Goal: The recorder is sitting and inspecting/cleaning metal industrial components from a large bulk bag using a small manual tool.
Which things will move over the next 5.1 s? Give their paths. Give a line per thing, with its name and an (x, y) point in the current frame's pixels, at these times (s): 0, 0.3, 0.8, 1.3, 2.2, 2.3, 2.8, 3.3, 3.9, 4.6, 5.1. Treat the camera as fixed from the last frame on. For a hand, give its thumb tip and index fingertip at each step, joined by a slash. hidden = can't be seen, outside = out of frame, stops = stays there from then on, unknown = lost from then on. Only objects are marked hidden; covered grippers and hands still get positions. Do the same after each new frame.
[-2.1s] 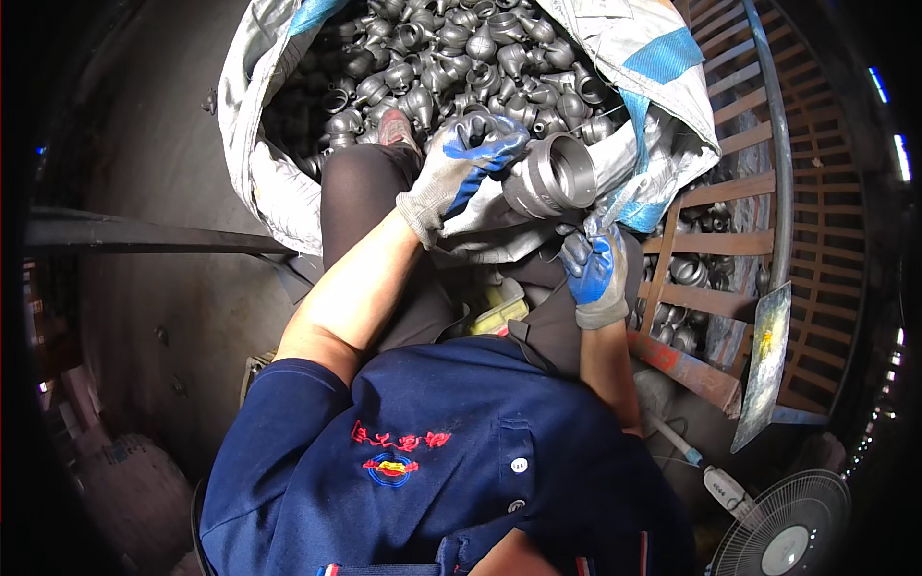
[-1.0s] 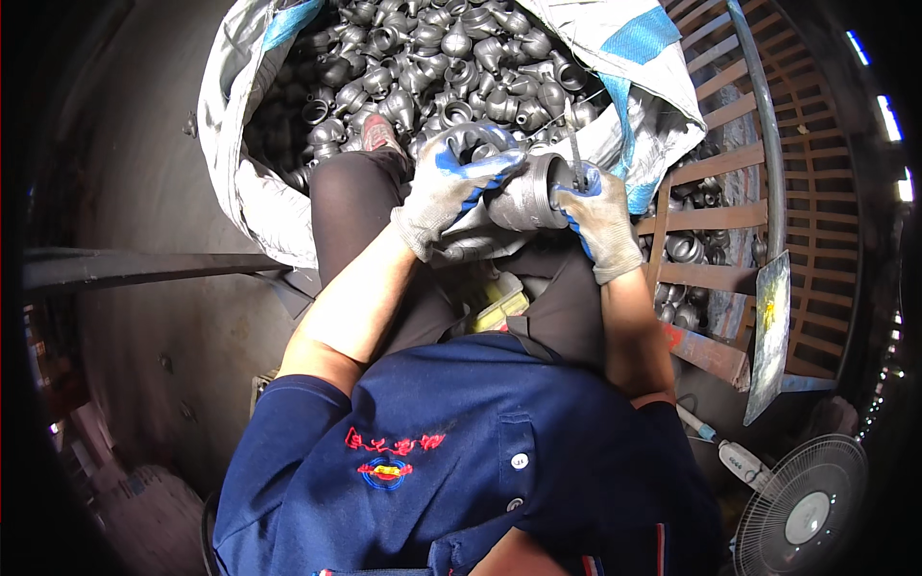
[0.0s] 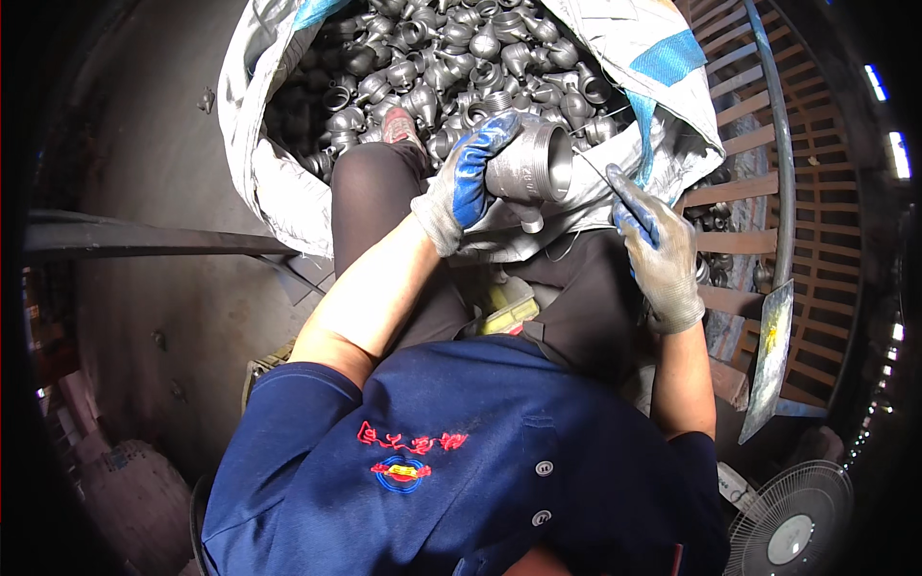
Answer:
small metal scraper tool: (602, 176) (586, 175) (578, 176) (581, 178) (589, 171) (633, 150) (583, 157) (592, 146) (590, 147) (601, 143) (613, 213)
gray cast metal housing: (530, 163) (525, 164) (524, 166) (527, 171) (522, 168) (524, 167) (533, 176) (537, 179) (539, 184) (539, 181) (537, 154)
left hand: (535, 168)/(531, 122) (520, 149)/(527, 124) (506, 126)/(531, 118) (508, 125)/(536, 129) (509, 129)/(534, 127) (505, 124)/(530, 122) (521, 137)/(541, 134) (531, 148)/(545, 133) (535, 150)/(550, 146) (537, 146)/(558, 146) (505, 112)/(528, 106)
right hand: (623, 217)/(620, 179) (625, 210)/(609, 175) (619, 211)/(595, 177) (614, 202)/(605, 181) (625, 192)/(609, 168) (612, 190)/(612, 163) (565, 166)/(577, 160) (572, 169)/(577, 174) (562, 180)/(581, 147) (567, 176)/(587, 145) (568, 225)/(576, 191)

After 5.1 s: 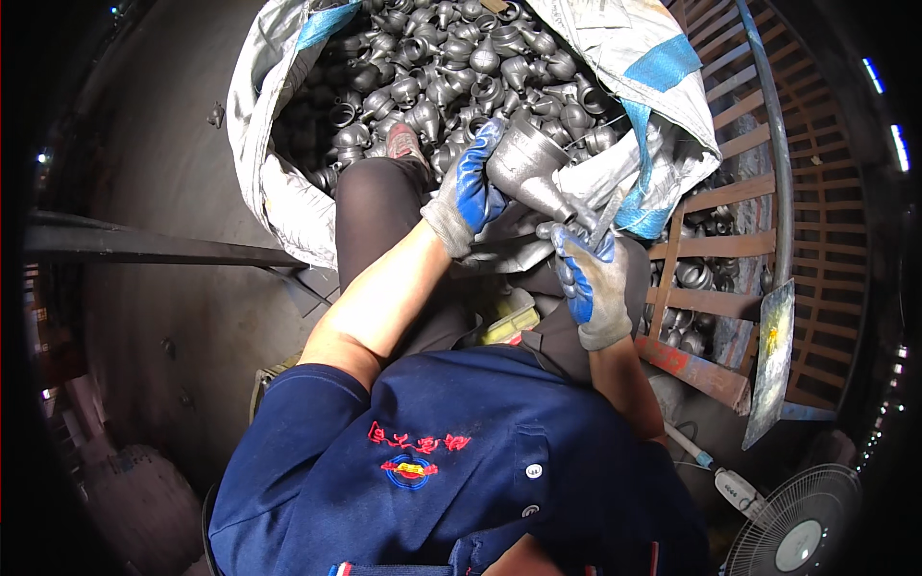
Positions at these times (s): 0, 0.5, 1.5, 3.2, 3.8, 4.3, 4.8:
small metal scraper tool: (605, 220) (605, 226) (619, 228) (608, 272) (621, 262) (625, 256) (629, 261)
gray cast metal housing: (529, 166) (539, 180) (551, 189) hidden hidden hidden hidden
left hand: (497, 125)/(520, 119) (504, 140)/(522, 119) (519, 150)/(540, 151) (774, 77)/(769, 79) (361, 164)/(359, 162) (405, 228)/(410, 224) (322, 170)/(321, 178)
right hand: (560, 233)/(569, 200) (573, 241)/(573, 224) (586, 233)/(591, 211) (596, 290)/(582, 284) (588, 294)/(589, 286) (614, 290)/(607, 273) (620, 282)/(604, 276)

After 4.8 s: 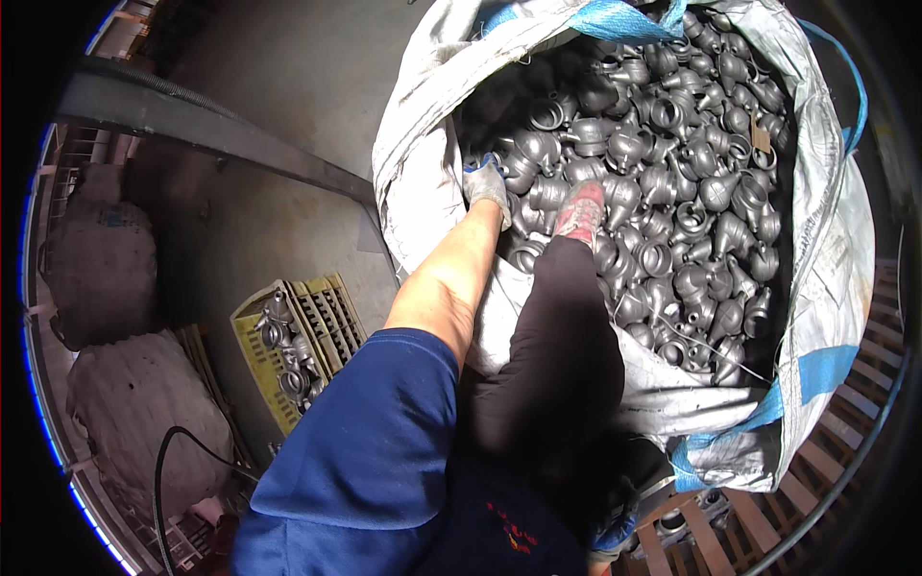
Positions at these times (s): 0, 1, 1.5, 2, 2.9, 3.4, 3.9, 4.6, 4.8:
small metal scraper tool: (651, 490) (651, 471) (655, 474) (655, 465) (686, 513) (684, 506) (682, 497) (660, 489) (661, 486)
gray cast metal housing: hidden hidden (494, 167) (507, 159) (684, 442) (686, 456) (682, 449) (693, 463) (682, 451)
left hand: (488, 155)/(480, 159) (503, 166)/(497, 143) (508, 203)/(510, 202) (530, 179)/(518, 150) (690, 396)/(715, 383) (699, 431)/(727, 408) (684, 439)/(713, 414) (678, 497)/(697, 476) (662, 474)/(687, 453)
right hand: (630, 498)/(626, 481) (611, 476)/(615, 471) (618, 490)/(610, 481) (611, 476)/(623, 468) (659, 494)/(690, 479) (670, 500)/(680, 479) (677, 495)/(670, 483) (663, 485)/(649, 465) (656, 482)/(654, 454)

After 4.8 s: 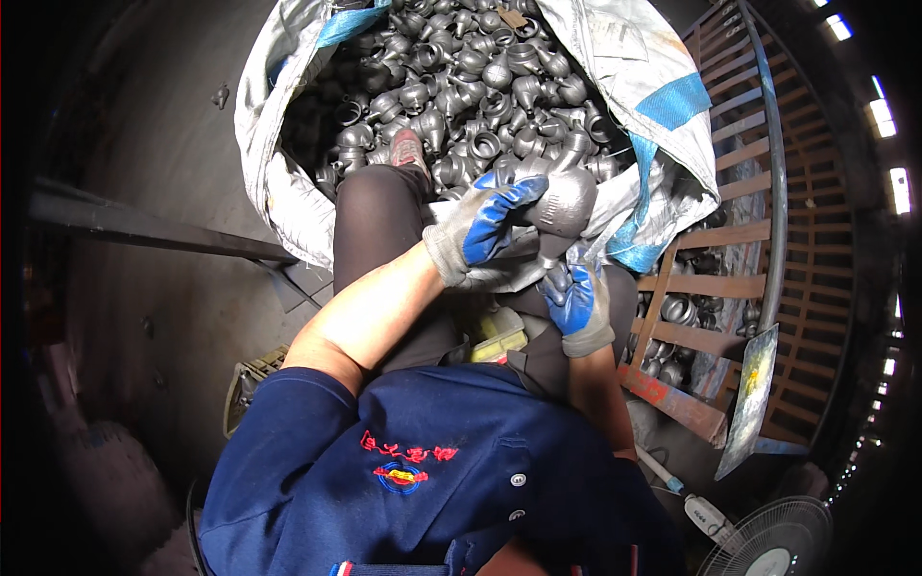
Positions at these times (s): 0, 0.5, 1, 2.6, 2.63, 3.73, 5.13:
small metal scraper tool: (594, 253) (586, 208) (589, 212) (571, 219) (570, 218) (575, 221) (565, 230)
gray cast metal housing: (562, 203) (542, 205) (540, 206) (523, 205) (523, 205) (529, 207) (530, 210)
left hand: (545, 214)/(558, 193) (523, 192)/(537, 189) (532, 190)/(545, 192) (520, 209)/(535, 184) (517, 209)/(534, 183) (519, 217)/(530, 184) (530, 198)/(542, 184)
right hand: (582, 251)/(563, 238) (592, 254)/(596, 220) (606, 255)/(607, 228) (595, 256)/(591, 227) (594, 260)/(590, 230) (598, 254)/(595, 228) (579, 261)/(579, 236)

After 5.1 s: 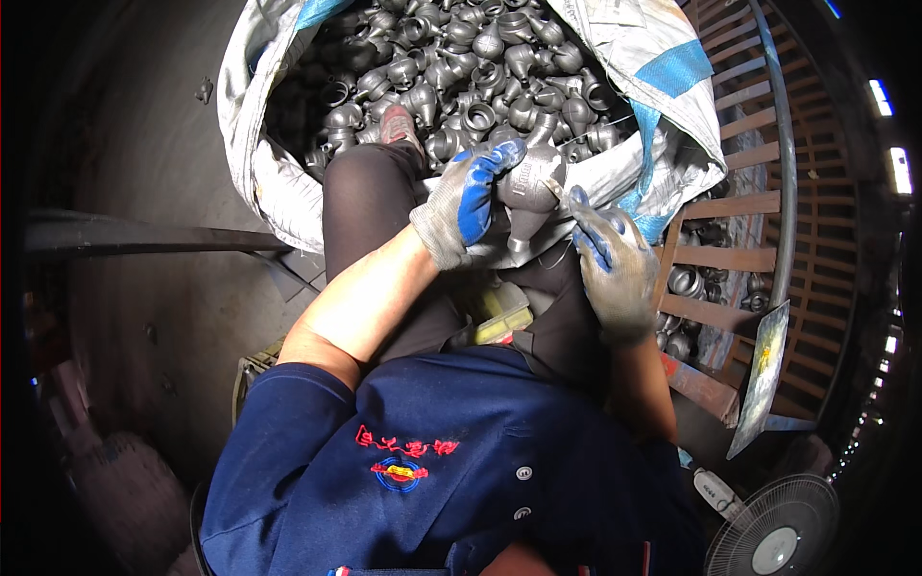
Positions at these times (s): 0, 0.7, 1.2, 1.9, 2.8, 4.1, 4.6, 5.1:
small metal scraper tool: (568, 203) (576, 199) (585, 206) (578, 208) (581, 204) (612, 149) (621, 144) (597, 218)
gray cast metal housing: (530, 183) (532, 182) (536, 184) (533, 184) (535, 183) (548, 193) (551, 193) (546, 173)
left hand: (530, 171)/(541, 155) (520, 172)/(525, 160) (531, 198)/(534, 162) (526, 202)/(536, 168) (529, 163)/(539, 168) (525, 168)/(546, 170) (536, 166)/(556, 166) (521, 140)/(552, 144)
right hand: (584, 236)/(583, 209) (600, 239)/(595, 207) (608, 241)/(602, 210) (600, 248)/(596, 218) (600, 249)/(599, 215) (565, 205)/(605, 159) (594, 171)/(593, 156) (570, 232)/(572, 207)

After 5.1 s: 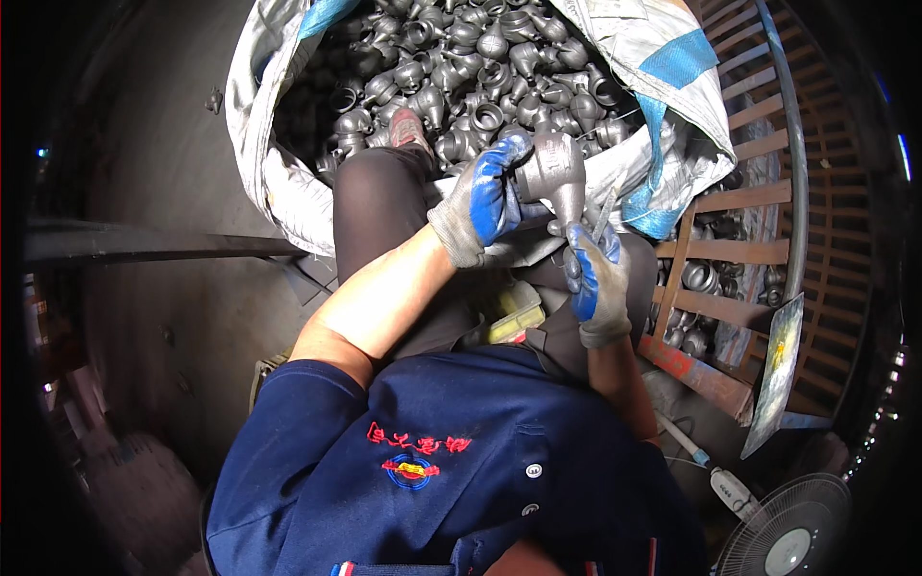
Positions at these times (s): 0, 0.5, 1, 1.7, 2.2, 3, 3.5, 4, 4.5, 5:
small metal scraper tool: (605, 213) (638, 206) (606, 210) (652, 234) (611, 233) (622, 233) (617, 234) (612, 235) (608, 236) (654, 142)
gray cast metal housing: (552, 170) (575, 209) (550, 234) (593, 190) (837, 227) hidden hidden hidden hidden hidden
gray cast metal housing: hidden hidden hidden hidden hidden hidden hidden (322, 175) (357, 128) (535, 122)
left hand: (524, 138)/(556, 140) (561, 229)/(579, 177) (566, 200)/(551, 206) (569, 156)/(562, 167) (820, 197)/(821, 190) (309, 98)/(314, 96) (353, 170)/(352, 165) (344, 181)/(340, 184) (353, 112)/(348, 121) (507, 99)/(509, 113)
right hand: (578, 228)/(580, 203) (598, 220)/(614, 192) (586, 212)/(595, 201) (647, 236)/(628, 236) (603, 258)/(581, 244) (607, 259)/(589, 243) (564, 244)/(565, 219) (588, 268)/(581, 247) (592, 253)/(593, 246) (633, 169)/(625, 142)

